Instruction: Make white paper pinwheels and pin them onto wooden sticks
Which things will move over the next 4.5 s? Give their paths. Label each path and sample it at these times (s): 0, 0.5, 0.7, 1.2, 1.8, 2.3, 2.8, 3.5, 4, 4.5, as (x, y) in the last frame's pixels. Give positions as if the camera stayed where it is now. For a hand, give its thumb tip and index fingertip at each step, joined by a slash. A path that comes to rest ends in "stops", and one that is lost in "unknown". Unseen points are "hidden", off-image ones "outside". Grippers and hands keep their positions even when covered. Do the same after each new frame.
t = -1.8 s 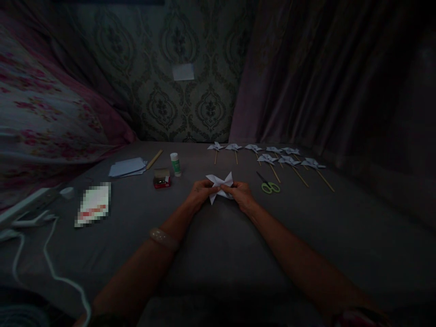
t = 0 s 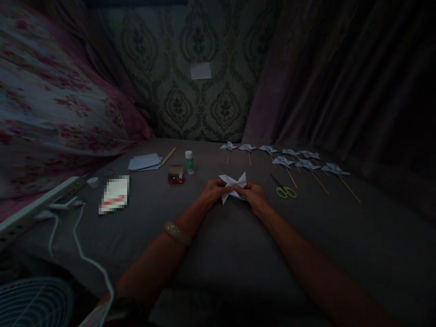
white paper pinwheel: (233, 187) (233, 184) (240, 177) (264, 188) (237, 178) (236, 179) (237, 177) (253, 177) (255, 183) (254, 183)
left hand: (234, 189)/(231, 188) (236, 187)/(233, 186) (234, 172)/(235, 180) (231, 171)/(232, 175) (237, 181)/(236, 179) (236, 181)/(235, 180) (237, 179)/(235, 180) (192, 149)/(193, 159) (158, 159)/(160, 159) (165, 158)/(165, 161)
right hand: (233, 186)/(236, 188) (233, 185)/(235, 185) (241, 180)/(242, 179) (262, 186)/(260, 189) (237, 180)/(237, 178) (236, 181)/(236, 179) (237, 178)/(237, 178) (251, 178)/(252, 179) (252, 183)/(252, 184) (252, 182)/(251, 184)

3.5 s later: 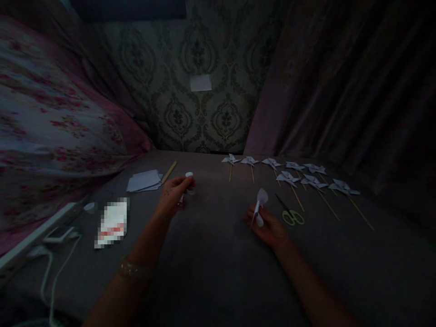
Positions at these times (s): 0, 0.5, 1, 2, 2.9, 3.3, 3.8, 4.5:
white paper pinwheel: (259, 206) (261, 210) (260, 211) (265, 215) (283, 170) (278, 172) stops
wooden stick: hidden hidden (169, 170) (169, 158) (241, 179) (250, 186) (259, 193) (261, 195)
left hand: (193, 176)/(194, 185) (158, 179)/(160, 178) (165, 176)/(166, 178) (167, 170)/(165, 173) (239, 203)/(236, 201) (246, 210)/(242, 210) (252, 217)/(250, 215) (251, 219)/(252, 217)
right hand: (257, 209)/(257, 208) (258, 211)/(257, 210) (257, 211)/(256, 211) (264, 211)/(263, 214) (286, 165)/(281, 169) (283, 165)/(277, 170) (279, 168)/(276, 173) (279, 167)/(277, 171)

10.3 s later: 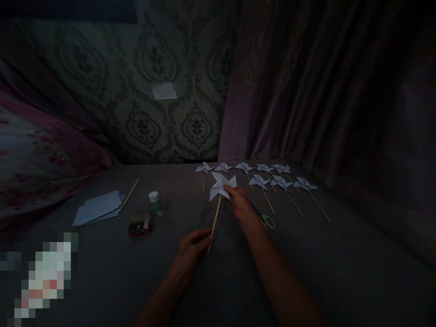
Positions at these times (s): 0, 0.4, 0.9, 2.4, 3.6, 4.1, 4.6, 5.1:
white paper pinwheel: (223, 185) (221, 188) (221, 191) (211, 182) (221, 180) (224, 182) (225, 183) (227, 185)
wooden stick: (215, 219) (215, 220) (215, 221) (213, 214) (213, 209) stops

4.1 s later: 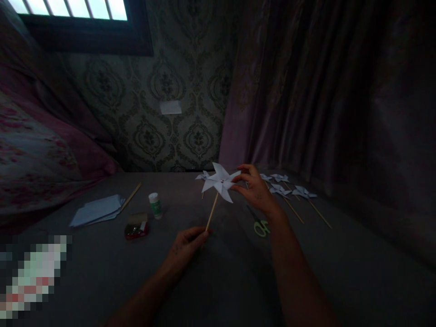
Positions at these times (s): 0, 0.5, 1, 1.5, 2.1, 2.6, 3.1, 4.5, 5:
white paper pinwheel: (221, 182) (223, 183) (224, 185) (225, 184) (202, 176) (210, 176) (195, 180) (216, 220) (216, 220)
wooden stick: (212, 212) (213, 212) (213, 214) (214, 215) (203, 210) (204, 207) (199, 212) (218, 257) (218, 257)
left hand: (211, 232)/(213, 232) (211, 233)/(213, 233) (211, 233)/(213, 233) (213, 233)/(214, 234) (207, 229)/(208, 226) (204, 228)/(206, 225) (204, 227)/(206, 225) (205, 220)/(207, 214) (207, 220)/(209, 215)
right hand: (231, 186)/(231, 184) (231, 188)/(233, 187) (232, 190)/(234, 189) (230, 189)/(233, 189) (223, 180)/(223, 178) (215, 175)/(213, 180) (206, 201)/(206, 201) (225, 221)/(221, 217) (223, 222)/(221, 218)

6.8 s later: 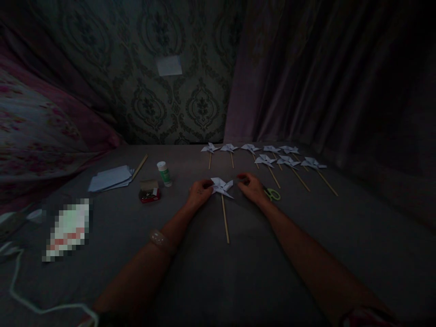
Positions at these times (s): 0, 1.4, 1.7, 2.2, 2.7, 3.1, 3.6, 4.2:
white paper pinwheel: (222, 188) (215, 123) (216, 130) (238, 136) (239, 138) (235, 141) (237, 143) (231, 141)
wooden stick: (225, 217) (214, 154) (216, 162) (230, 168) (230, 168) (227, 169) (225, 170) (222, 169)
left hand: (211, 189)/(214, 183) (214, 177)/(217, 175) (219, 181)/(221, 180) (227, 188)/(231, 186) (227, 188)/(231, 187) (225, 188)/(227, 187) (220, 186)/(221, 185) (220, 185)/(222, 189)
right hand: (239, 183)/(236, 177) (211, 160)/(212, 164) (219, 165)/(225, 176) (243, 139)/(241, 144) (243, 140)/(243, 146) (260, 142)/(261, 134) (260, 154)/(255, 140) (253, 155)/(245, 151)

